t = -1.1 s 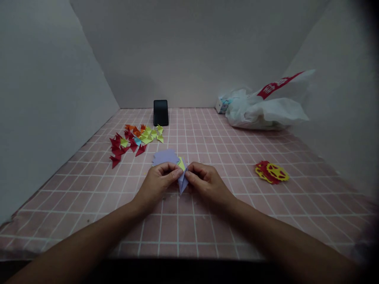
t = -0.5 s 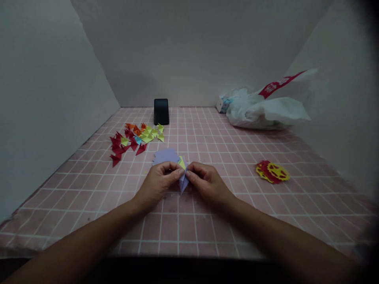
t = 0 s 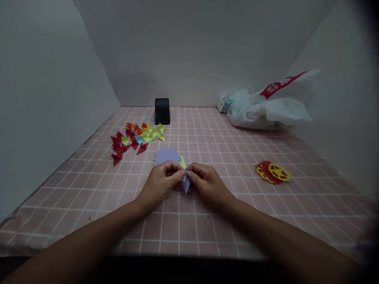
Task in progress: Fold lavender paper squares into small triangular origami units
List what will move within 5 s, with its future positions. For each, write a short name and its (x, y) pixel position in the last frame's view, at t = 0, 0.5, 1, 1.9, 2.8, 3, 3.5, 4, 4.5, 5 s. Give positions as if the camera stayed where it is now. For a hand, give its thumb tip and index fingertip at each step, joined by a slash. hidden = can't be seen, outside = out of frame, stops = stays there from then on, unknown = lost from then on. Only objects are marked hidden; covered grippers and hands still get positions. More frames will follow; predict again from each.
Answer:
folded lavender paper: (185, 181) (186, 182) (189, 182) (187, 179) (188, 179) (186, 178) (188, 177) (187, 176) (189, 174) (191, 171)
left hand: (188, 171)/(185, 175) (187, 171)/(184, 174) (188, 169)/(185, 173) (188, 176)/(185, 172) (192, 177)/(183, 168) (192, 179)/(184, 169) (190, 171)/(186, 171) (190, 172)/(187, 179) (189, 174)/(186, 182) (190, 176)/(185, 180)
right hand: (185, 173)/(187, 182) (185, 172)/(186, 181) (187, 168)/(190, 181) (184, 170)/(186, 178) (183, 172)/(186, 176) (187, 169)/(187, 177) (188, 166)/(189, 175) (189, 166)/(192, 176) (191, 163)/(193, 173) (193, 161)/(196, 171)

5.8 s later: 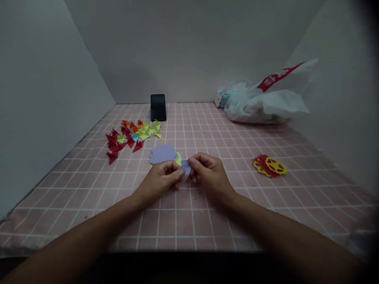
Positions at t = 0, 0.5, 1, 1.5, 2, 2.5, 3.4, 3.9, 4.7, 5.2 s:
left hand: (187, 171)/(181, 177) (182, 170)/(181, 174) (183, 167)/(180, 167) (179, 166)/(175, 162) (180, 163)/(178, 166) (178, 163)/(178, 166) (180, 161)/(177, 172) (182, 165)/(177, 173) (183, 165)/(178, 174) (179, 161)/(178, 172)
right hand: (188, 158)/(190, 168) (182, 164)/(185, 165) (182, 164)/(185, 167) (182, 165)/(183, 167) (181, 167)/(184, 167) (181, 167)/(184, 167) (179, 169)/(182, 170) (180, 167)/(182, 171) (183, 161)/(188, 167) (185, 159)/(190, 166)

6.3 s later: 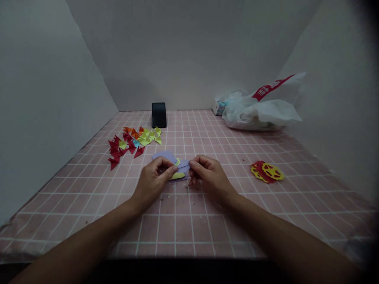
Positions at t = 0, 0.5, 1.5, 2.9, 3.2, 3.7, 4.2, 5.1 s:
folded lavender paper: (183, 166) (182, 167) (182, 172) stops
left hand: (177, 167)/(173, 171) (179, 169)/(178, 170) (182, 173)/(180, 178) (186, 177)/(178, 179) (185, 177)/(178, 178) (180, 177)/(180, 178) (175, 176)/(179, 177) (175, 176)/(178, 178)
right hand: (188, 161)/(191, 170) (185, 161)/(187, 172) (184, 165)/(187, 172) (187, 171)/(185, 175) (187, 173)/(186, 179) (184, 175)/(182, 178) (181, 172)/(182, 177) (180, 170)/(182, 177)

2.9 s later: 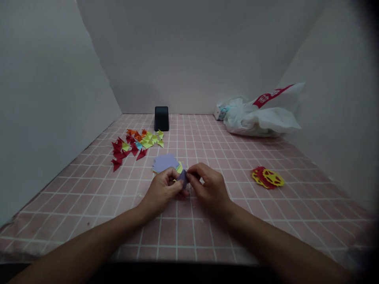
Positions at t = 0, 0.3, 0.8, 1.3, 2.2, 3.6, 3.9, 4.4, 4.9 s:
left hand: (188, 181)/(181, 182) (188, 181)/(181, 181) (183, 181)/(183, 181) (178, 180)/(182, 181) stops

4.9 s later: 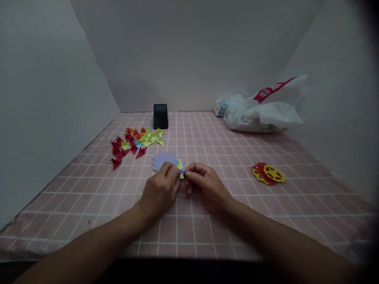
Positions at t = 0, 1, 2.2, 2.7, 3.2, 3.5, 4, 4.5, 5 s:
left hand: (174, 176)/(178, 179) (180, 174)/(183, 183) (180, 174)/(183, 179) (175, 170)/(174, 177) (174, 168)/(172, 174) (175, 170)/(174, 176) (175, 169)/(174, 176) (171, 168)/(172, 174) (174, 165)/(176, 171)
right hand: (183, 173)/(187, 176) (182, 177)/(185, 180) (182, 178)/(186, 180) (184, 176)/(188, 178) (184, 178)/(180, 169) (186, 175)/(181, 174) (184, 178)/(179, 177) (184, 180)/(182, 185) (182, 177)/(183, 184)

